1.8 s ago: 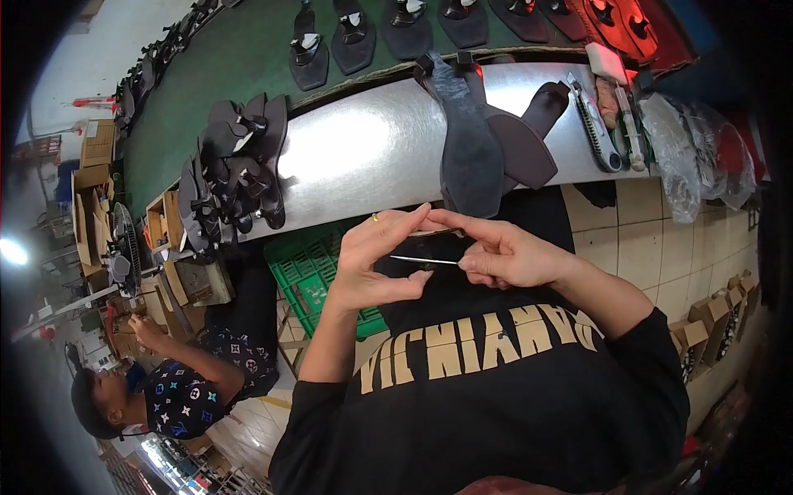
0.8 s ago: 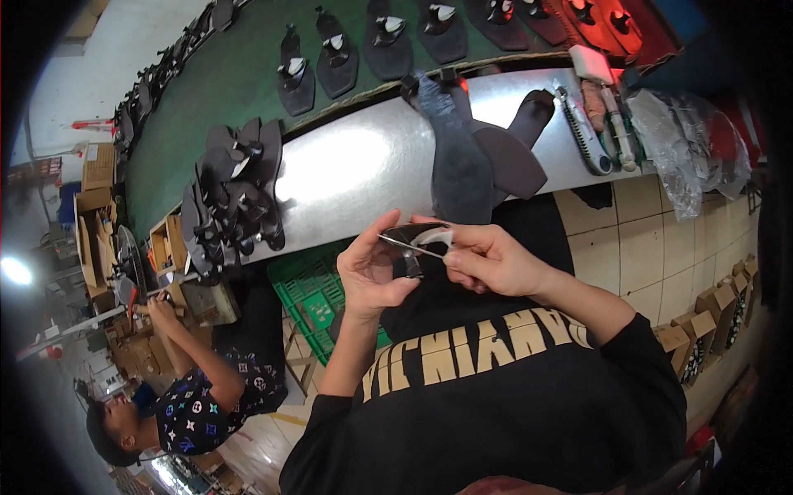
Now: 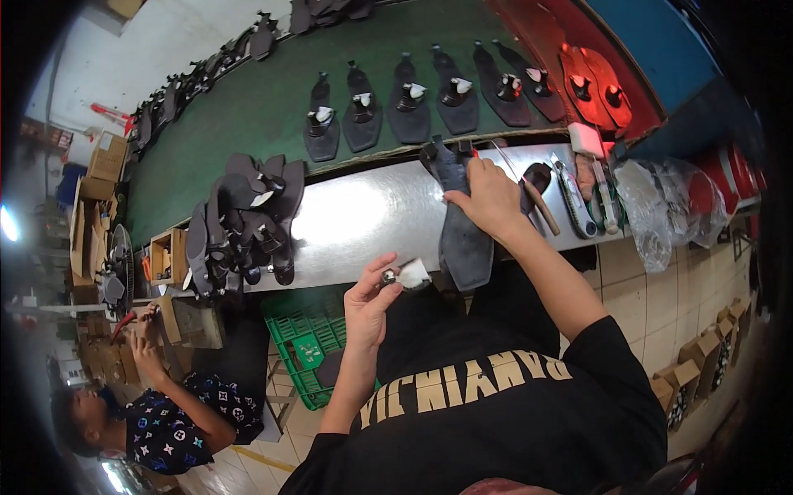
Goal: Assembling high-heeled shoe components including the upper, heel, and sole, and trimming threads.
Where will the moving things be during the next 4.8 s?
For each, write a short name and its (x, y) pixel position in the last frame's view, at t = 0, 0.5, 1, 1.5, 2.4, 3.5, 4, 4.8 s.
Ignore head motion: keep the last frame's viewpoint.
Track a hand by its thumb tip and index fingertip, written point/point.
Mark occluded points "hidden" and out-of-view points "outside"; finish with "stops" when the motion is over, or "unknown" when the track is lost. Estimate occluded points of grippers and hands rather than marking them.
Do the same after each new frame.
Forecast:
glossy black heel: (408, 276) (414, 279) (406, 286) (406, 286) (406, 289) (430, 292) (425, 289) (424, 301)
black shoe sole: (463, 228) (458, 266) (451, 290) (451, 289) (450, 297) (468, 297) (467, 305) (527, 273)
left hand: (395, 285)/(391, 267) (394, 283)/(395, 260) (399, 295)/(394, 268) (400, 296)/(396, 269) (405, 309)/(400, 278) (415, 300)/(424, 271) (415, 300)/(422, 266) (416, 289)/(430, 269)
right hand: (451, 186)/(475, 179) (461, 293)/(481, 271) (454, 316)/(444, 271) (457, 312)/(444, 273) (460, 312)/(442, 280) (458, 300)/(449, 279) (456, 326)/(449, 304) (460, 300)/(461, 279)

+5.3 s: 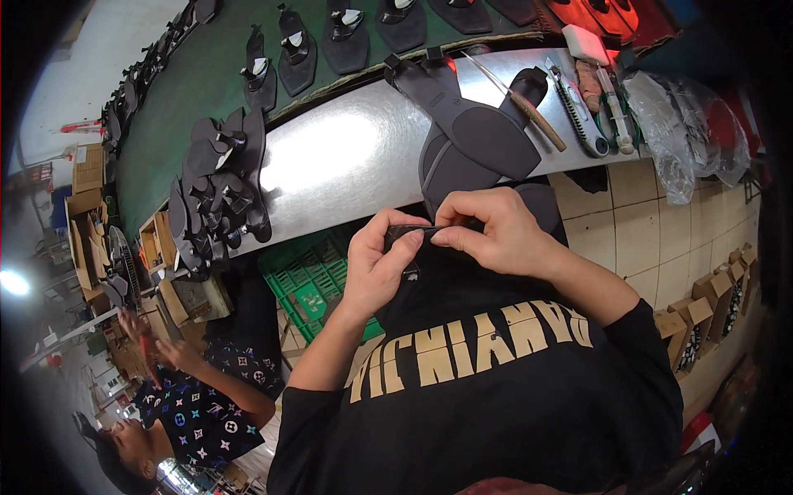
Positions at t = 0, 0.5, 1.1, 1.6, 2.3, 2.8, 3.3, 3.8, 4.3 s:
wooden-handled metal awl: (517, 99) (497, 90) (551, 172) (423, 231) (419, 235) (415, 226) (398, 228) (439, 121) (500, 130)
glossy black heel: (408, 247) (356, 254) (363, 225) (381, 224) (375, 239) (356, 245) (366, 234) (172, 245) hidden
black shoe sole: (527, 205) (424, 176) (408, 128) (409, 133) (463, 155) (457, 174) (248, 181) (144, 189) hidden
left hand: (418, 235)/(422, 228) (348, 235)/(357, 222) (351, 187)/(367, 183) (366, 188)/(384, 187) (311, 211)/(380, 211) (276, 239)/(362, 218) (316, 193)/(349, 215) (133, 267)/(157, 227) (226, 102)/(209, 104)
right hand: (443, 237)/(448, 228) (510, 107)/(504, 84) (551, 141)/(544, 106) (437, 236)/(415, 186) (428, 245)/(409, 218) (431, 236)/(423, 240) (410, 237)/(411, 232) (451, 140)/(446, 143) (427, 157)/(416, 123)

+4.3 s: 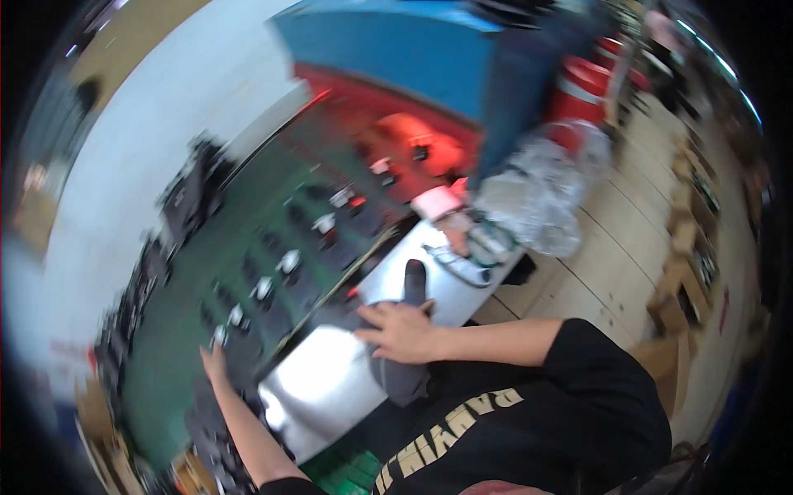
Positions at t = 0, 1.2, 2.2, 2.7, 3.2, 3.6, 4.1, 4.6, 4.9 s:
glossy black heel: (219, 338) (351, 371) (370, 399) (372, 400) (381, 409) (377, 406) (382, 405) (382, 394) (382, 394)
black shoe sole: (232, 353) (374, 380) (405, 391) (406, 391) (411, 395) (411, 393) (410, 392) (404, 382) (406, 385)
left hand: (215, 338)/(202, 339) (344, 395)/(333, 376) (363, 412)/(349, 392) (367, 412)/(355, 391) (378, 419)/(361, 397) (371, 415)/(361, 394) (376, 416)/(369, 393) (375, 410)/(368, 380) (372, 410)/(367, 381)
right hand: (379, 353)/(360, 334) (395, 356)/(382, 328) (415, 408)/(387, 384) (415, 406)/(387, 386) (416, 406)/(384, 390) (415, 405)/(383, 389) (408, 404)/(382, 388) (403, 397)/(390, 395) (406, 402)/(391, 399)

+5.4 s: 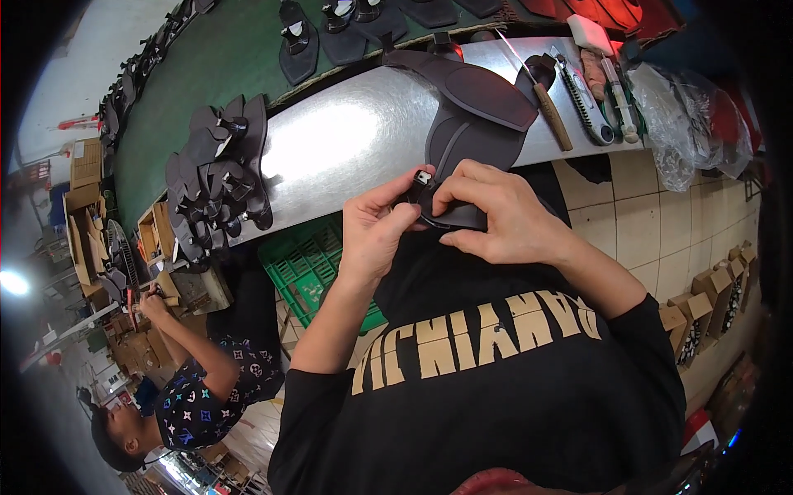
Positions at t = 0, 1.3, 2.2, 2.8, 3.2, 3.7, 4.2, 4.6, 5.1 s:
wooden-handled metal awl: (539, 92) (539, 92) (541, 84) (432, 207) (434, 221) (428, 210) (428, 206) (423, 227) (401, 230)
glossy black heel: (424, 194) (413, 230) (369, 210) (394, 214) (391, 216) (376, 226) (392, 222) (395, 216) (394, 213)
black shoe sole: (463, 215) (471, 212) (402, 119) (423, 110) (451, 122) (477, 146) (276, 131) (333, 129) (295, 135)
left hand: (415, 207)/(423, 169) (424, 205)/(431, 197) (353, 183)/(368, 170) (374, 172)/(392, 173) (328, 178)/(381, 182) (288, 228)/(383, 199) (325, 170)/(368, 189) (343, 164)/(371, 192) (329, 166)/(360, 193)
right hand: (458, 240)/(446, 209) (453, 219)/(456, 199) (542, 110)/(529, 75) (445, 214)/(423, 175) (443, 228)/(425, 187) (442, 226)/(435, 222) (443, 212)/(441, 211) (434, 235)/(440, 232) (415, 240)/(399, 177)

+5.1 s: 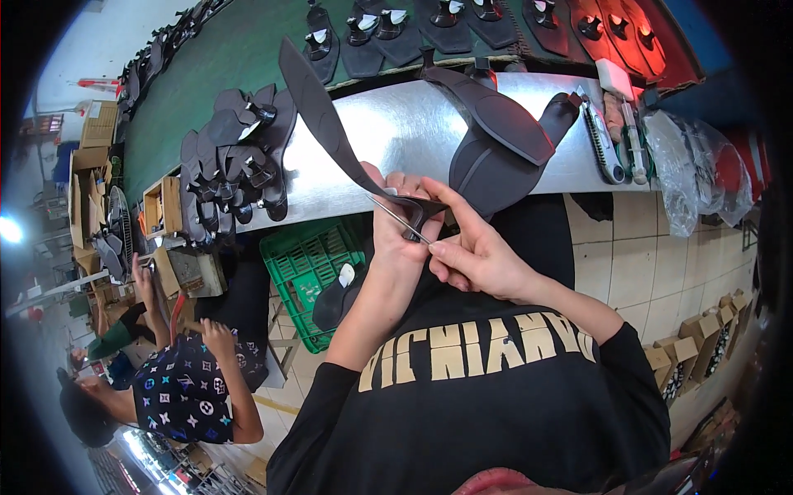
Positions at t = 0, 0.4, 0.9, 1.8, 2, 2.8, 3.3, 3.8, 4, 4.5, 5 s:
wooden-handled metal awl: (421, 239) (431, 236) (446, 221) (453, 214) (456, 213) (555, 90) (529, 105) (539, 118) (543, 123) stops
glossy black heel: (416, 222) (417, 233) (411, 232) (456, 197) (456, 202) hidden hidden hidden hidden hidden hidden
black shoe sole: (332, 130) (349, 125) (365, 153) (336, 189) (342, 175) (190, 141) hidden hidden hidden hidden hidden
glossy black heel: (317, 42) (317, 42) (317, 42) (317, 42) (317, 42) (317, 42) (282, 23) (450, 154) (430, 166) (431, 179) (433, 183)
black shoe sole: (321, 58) (321, 58) (321, 58) (321, 58) (321, 58) (321, 58) (299, 36) (493, 176) (484, 175) (483, 197) (481, 199)
left hand: (359, 167)/(388, 197) (367, 171)/(393, 204) (375, 186)/(396, 189) (443, 221)/(404, 162) (440, 223)/(407, 162) (156, 148)/(145, 150) (295, 39)/(282, 36) (433, 166)/(436, 139) (412, 173)/(417, 146) (421, 191)/(421, 158) unknown
right hand: (437, 249)/(428, 188) (443, 246)/(425, 199) (458, 235)/(430, 200) (462, 223)/(441, 187) (466, 219)/(439, 198) (568, 125)/(562, 89) (551, 126)/(547, 111) (539, 123)/(501, 95) (502, 193)/(517, 156) (481, 220)/(477, 168) (480, 221)/(474, 171)

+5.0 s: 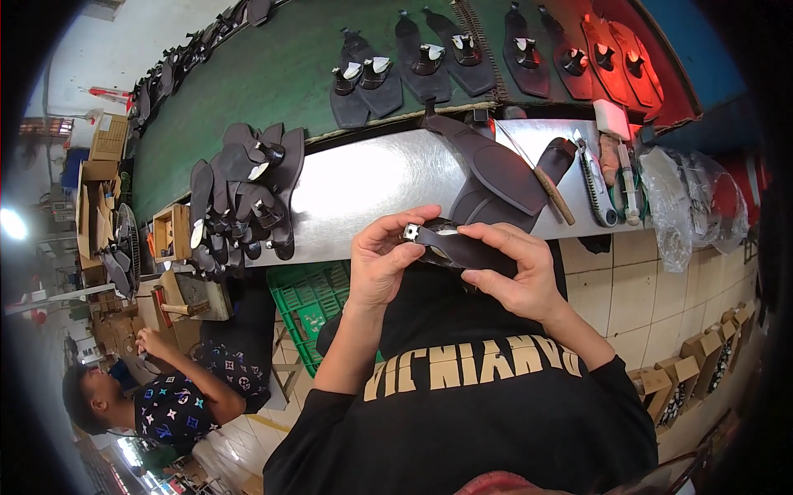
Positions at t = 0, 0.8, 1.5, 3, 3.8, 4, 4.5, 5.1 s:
wooden-handled metal awl: (538, 172) (538, 172) (538, 172) (538, 172) (538, 172) (538, 172) (532, 164) (443, 269)
glossy black heel: (428, 242) (432, 248) (435, 255) (437, 250) (439, 272) (432, 281) (376, 268) (409, 272)
black shoe sole: (475, 251) (475, 262) (470, 271) (470, 257) (540, 266) (543, 270) (429, 184) (452, 175)
right hand: (470, 277)/(466, 232) (470, 275)/(459, 232) (471, 282)/(462, 244) (463, 287)/(463, 271) (464, 272)/(477, 258) (464, 275)/(470, 267) (538, 168)/(540, 154) (453, 280)/(444, 232)

